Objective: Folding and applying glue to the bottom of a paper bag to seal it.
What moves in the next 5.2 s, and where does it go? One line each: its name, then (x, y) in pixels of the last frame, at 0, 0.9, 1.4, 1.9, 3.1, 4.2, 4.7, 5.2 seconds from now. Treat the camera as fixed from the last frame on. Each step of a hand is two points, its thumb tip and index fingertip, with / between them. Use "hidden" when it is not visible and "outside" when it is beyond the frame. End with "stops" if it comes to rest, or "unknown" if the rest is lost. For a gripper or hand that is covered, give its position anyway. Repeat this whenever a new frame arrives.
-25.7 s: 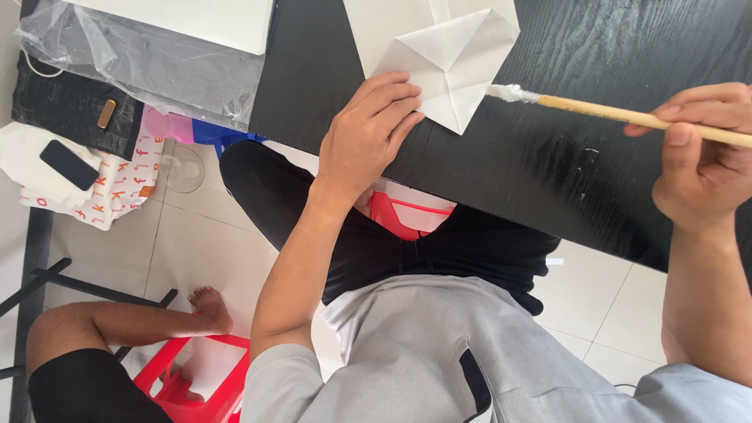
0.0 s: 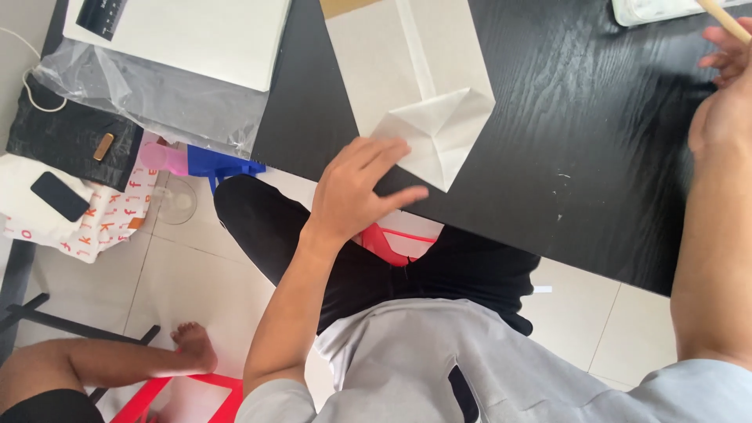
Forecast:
white paper bag: (409, 80) (416, 114) (419, 114) (407, 99) (402, 90) (392, 84) stops
left hand: (425, 189)/(406, 151) (415, 204)/(413, 164) (414, 190)/(399, 162) (404, 153)/(395, 145) (398, 141)/(420, 119) (394, 138)/(378, 90) (416, 126)/(386, 80) (411, 139)/(381, 81)

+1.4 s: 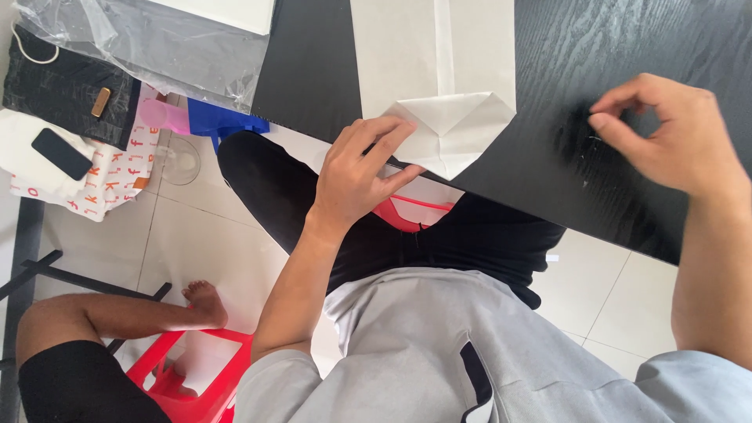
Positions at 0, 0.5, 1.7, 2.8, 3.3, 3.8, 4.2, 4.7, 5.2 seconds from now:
white paper bag: (435, 73) (422, 55) (417, 45) (405, 38) (410, 36) (410, 35) (412, 36) (411, 38) (413, 46)
left hand: (425, 159)/(410, 128) (416, 118)/(406, 109) (409, 105)/(435, 79) (405, 100)/(390, 44) (430, 87)/(399, 32) (424, 102)/(393, 34) (424, 104)/(395, 36) (426, 103)/(391, 37) (410, 112)/(403, 80)
right hand: (599, 117)/(603, 110) (449, 167)/(445, 148) (449, 158)/(461, 103) (420, 79)/(419, 45) (422, 77)/(417, 43) (421, 104)/(421, 16) (432, 98)/(431, 20) (424, 66)/(435, 51) (426, 75)/(437, 66)

